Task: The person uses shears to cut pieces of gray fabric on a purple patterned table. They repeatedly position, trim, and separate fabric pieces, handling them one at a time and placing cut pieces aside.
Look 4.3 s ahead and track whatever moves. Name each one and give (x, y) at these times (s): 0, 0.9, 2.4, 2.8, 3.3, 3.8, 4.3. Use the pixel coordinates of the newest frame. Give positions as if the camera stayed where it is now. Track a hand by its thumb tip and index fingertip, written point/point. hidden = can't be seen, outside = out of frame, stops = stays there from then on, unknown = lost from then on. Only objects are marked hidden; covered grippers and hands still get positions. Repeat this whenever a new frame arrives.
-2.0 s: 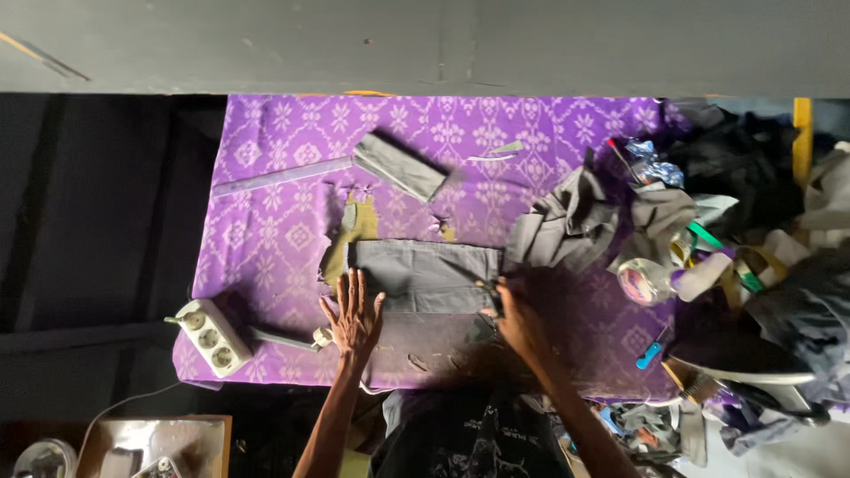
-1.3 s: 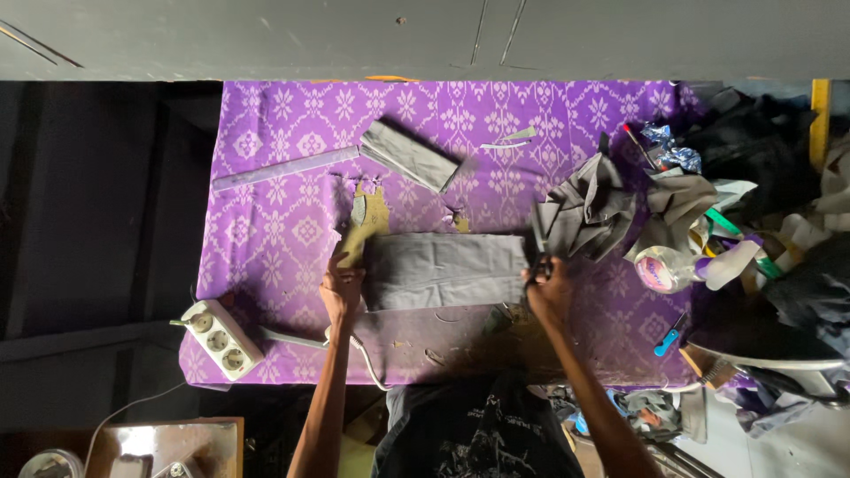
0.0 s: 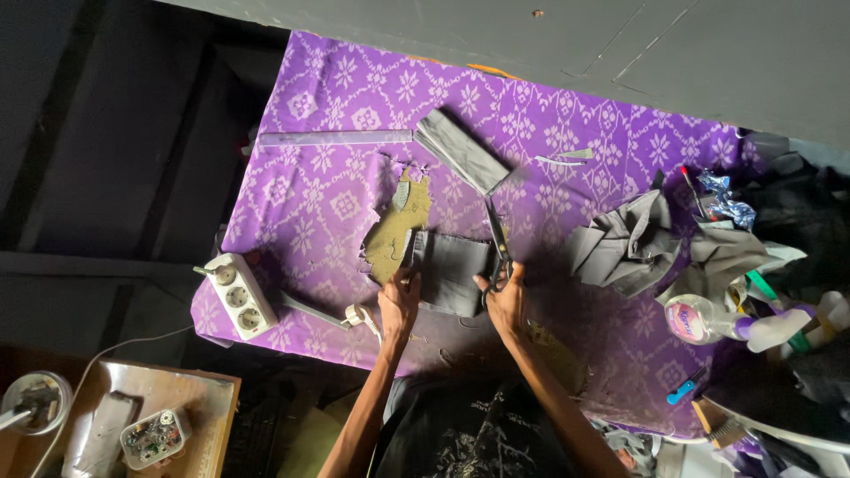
black-handled shears: (499, 248) (495, 243) (509, 238) (511, 289) (505, 367) (496, 370) (496, 373)
left hand: (419, 276)/(413, 269) (405, 271)/(399, 264) (412, 276)/(397, 273) (472, 294)/(480, 264) (486, 298)/(492, 269) stops
right hand: (477, 279)/(504, 268) (476, 273)/(495, 259) (487, 270)/(511, 256) (509, 314)/(517, 292) (519, 391)/(500, 401) (509, 398)/(493, 404) (512, 399)/(492, 402)

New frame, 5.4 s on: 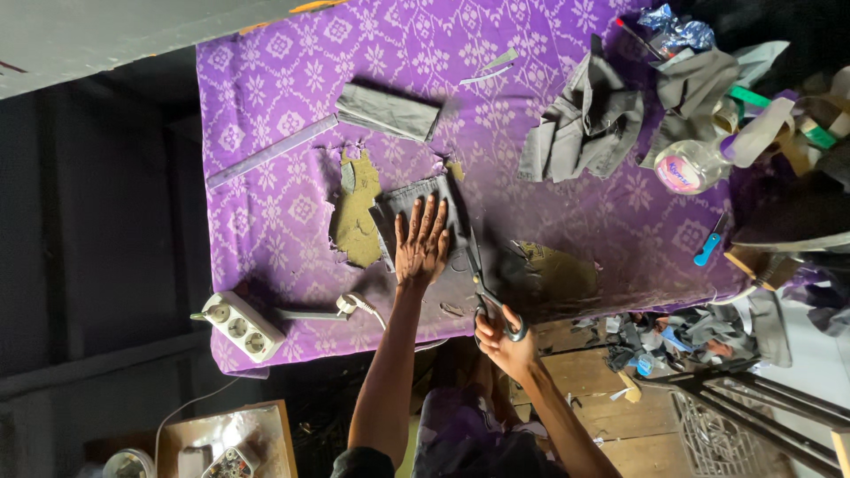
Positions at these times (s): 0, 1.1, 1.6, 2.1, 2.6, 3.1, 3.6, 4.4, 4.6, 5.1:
black-handled shears: (479, 284) (472, 267) (468, 248) (463, 236) (463, 231) (466, 223) (503, 239) (480, 210) stops
gray rectangular fabric piece: (417, 219) (417, 218) (415, 219) (414, 217) (415, 216) (415, 215) (435, 227) (448, 258) stops
left hand: (446, 233)/(445, 202) (446, 232)/(443, 201) (447, 231)/(443, 200) (448, 231)/(440, 199) (450, 231)/(439, 198) (452, 232)/(441, 198) (461, 261)/(459, 218) (417, 239)/(413, 240) (417, 234)/(413, 233) (417, 241)/(410, 226)
right hand: (505, 306)/(481, 299) (493, 282)/(486, 302) (492, 259)/(481, 276) (484, 241)/(483, 265) (480, 241)/(481, 264) (488, 235)/(473, 235) (517, 251)/(502, 244) (473, 246)/(492, 218) stops

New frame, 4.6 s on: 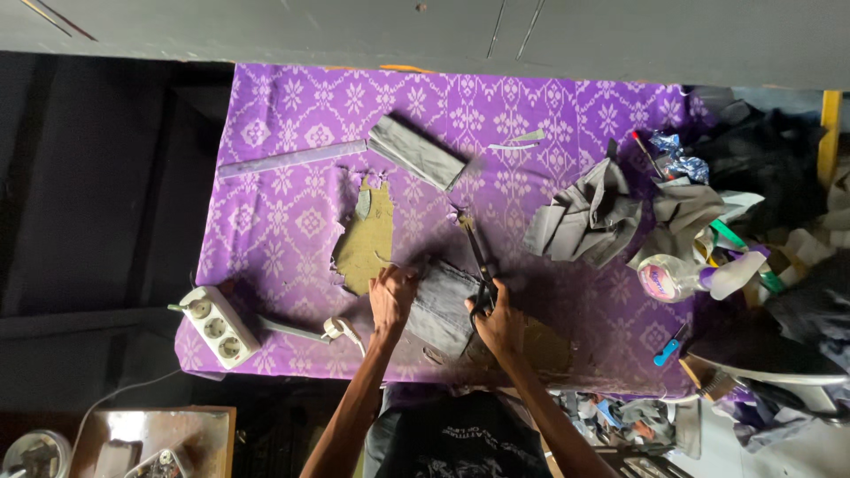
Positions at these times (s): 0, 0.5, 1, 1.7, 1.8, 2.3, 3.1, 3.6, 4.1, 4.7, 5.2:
black-handled shears: (482, 270) (482, 269) (481, 266) (516, 303) (526, 305) (522, 309) (513, 297) (494, 284) (490, 277) (473, 268) (461, 260)
gray rectangular fabric piece: (442, 307) (443, 306) (439, 304) (436, 285) (437, 282) (437, 282) (438, 281) (435, 280) stops
left hand: (419, 278)/(416, 276) (416, 284)/(413, 267) (417, 272)/(399, 264) (460, 289)/(441, 257) (461, 287)/(443, 255) (472, 299)/(452, 267) stops
right hand: (468, 305)/(491, 282) (468, 305)/(492, 282) (469, 304)/(493, 282) (531, 341)/(520, 305) (545, 343)/(536, 309) (535, 332)/(517, 301) (524, 323)/(506, 296) (508, 311)/(495, 287) (496, 306)/(481, 282) (484, 296)/(473, 272) (467, 286)/(456, 260)

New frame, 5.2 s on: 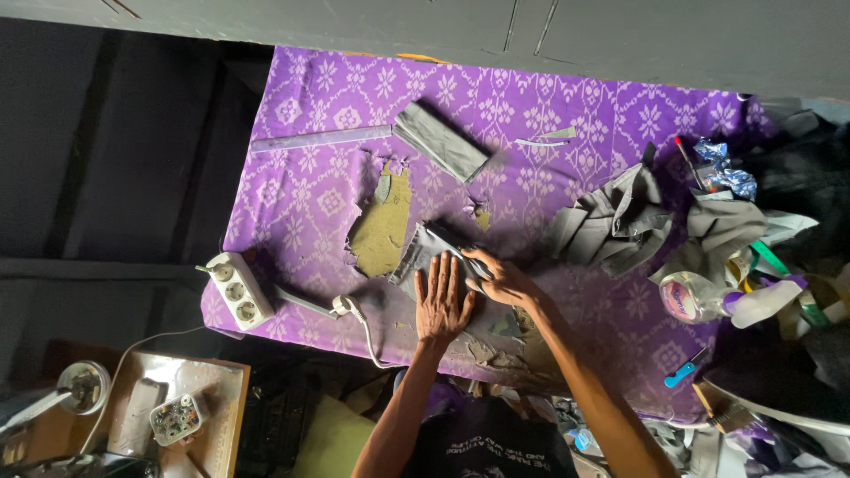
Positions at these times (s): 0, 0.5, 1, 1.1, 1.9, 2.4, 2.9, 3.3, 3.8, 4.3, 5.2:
black-handled shears: (464, 256) (464, 250) (490, 274) (488, 273) (462, 251) (474, 259) (460, 250) (462, 253) (507, 248) (574, 282) (698, 383)
thin gray fabric trimmings: hidden hidden (464, 220) (464, 220) (464, 220) (464, 220) (464, 220) (464, 220) (464, 220) (520, 280) hidden
left hand: (473, 292)/(456, 259) (474, 293)/(456, 259) (439, 262)/(420, 234) (440, 262)/(419, 234) (439, 262)/(419, 233) (440, 262)/(421, 233) (439, 262)/(422, 233) (439, 262)/(422, 233) (445, 256)/(422, 222) (519, 300)/(525, 282) (582, 329)/(595, 311)
right hand: (466, 283)/(459, 256) (469, 273)/(459, 248) (491, 292)/(480, 268) (483, 291)/(471, 263) (467, 276)/(455, 255) (478, 280)/(466, 257) (463, 275)/(451, 252) (471, 278)/(460, 257) (506, 276)/(515, 247) (567, 308)/(578, 283) (674, 402)/(700, 361)

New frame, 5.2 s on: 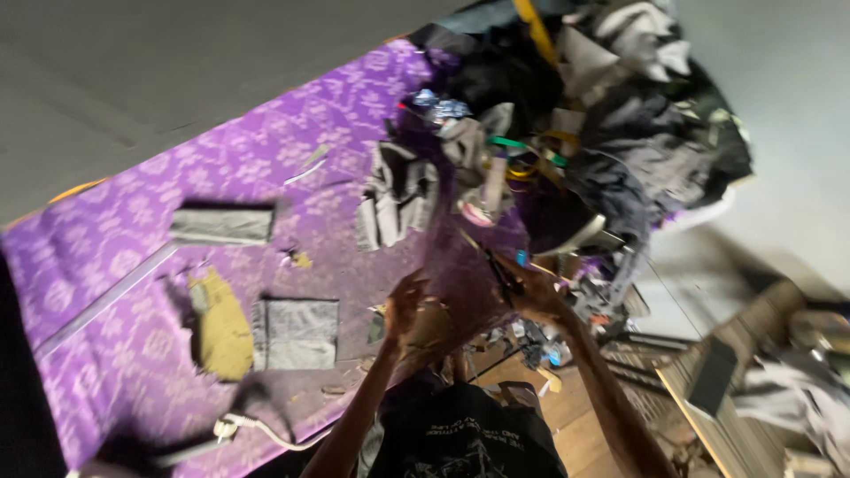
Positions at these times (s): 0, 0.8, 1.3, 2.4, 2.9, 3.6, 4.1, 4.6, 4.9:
black-handled shears: (494, 268) (447, 248) (462, 257) stops
gray rectangular fabric piece: (296, 333) (310, 330) (299, 333) (287, 343) (286, 341) (276, 349) (227, 323) stops
gray fabric panel with clipped corner: hidden hidden hidden (369, 295) (372, 288) (289, 336) (235, 319) stops
gray hemmed fabric remnant: (380, 218) (380, 218) (380, 218) (380, 218) (380, 218) (380, 218) (368, 218) (283, 303) (304, 320)
left hand: (420, 287)/(422, 267) (276, 331)/(258, 334) (348, 343)/(341, 339) (305, 354)/(257, 351) (276, 354)/(235, 355) (234, 371)/(252, 372) (218, 343)/(186, 341) (295, 311)/(302, 309) (295, 334)/(303, 329)
right hand: (497, 292)/(492, 251) (469, 276)/(455, 246) (346, 321)/(346, 303) (392, 263)/(390, 241) (383, 257)/(384, 244) (301, 315)/(291, 302) (364, 261)/(355, 249) (316, 304)/(299, 288) (317, 316)/(318, 281)

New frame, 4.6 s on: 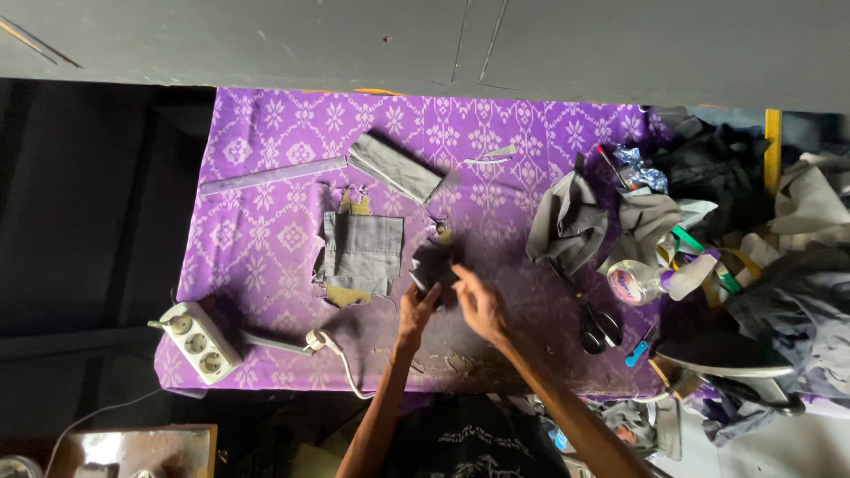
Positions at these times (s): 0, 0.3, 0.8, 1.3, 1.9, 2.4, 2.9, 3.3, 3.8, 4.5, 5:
black-handled shears: (592, 316) (592, 316) (592, 316) (592, 316) (592, 316) (592, 316) (580, 315) (553, 334) (518, 330) (509, 313) (502, 307)
gray hemmed fabric remnant: (430, 268) (433, 292) (458, 300) (468, 296) (466, 313) (464, 286) (458, 274) (464, 285) (465, 289) stops
left hand: (435, 280)/(435, 281) (425, 300)/(429, 299) (449, 312)/(411, 279) (434, 320)/(424, 321) (438, 340)/(425, 344) (470, 311)/(462, 273) (473, 304)/(459, 270) (470, 311)/(457, 281) (467, 307)/(452, 275) stops
right hand: (460, 287)/(455, 264) (442, 294)/(455, 263) (479, 310)/(479, 281) (523, 286)/(526, 266) (497, 297)/(506, 266) (552, 298)/(561, 281) (582, 345)/(596, 311) (534, 373)/(548, 339) (527, 358)/(517, 325) (516, 337)/(507, 308) (505, 328)/(499, 298)

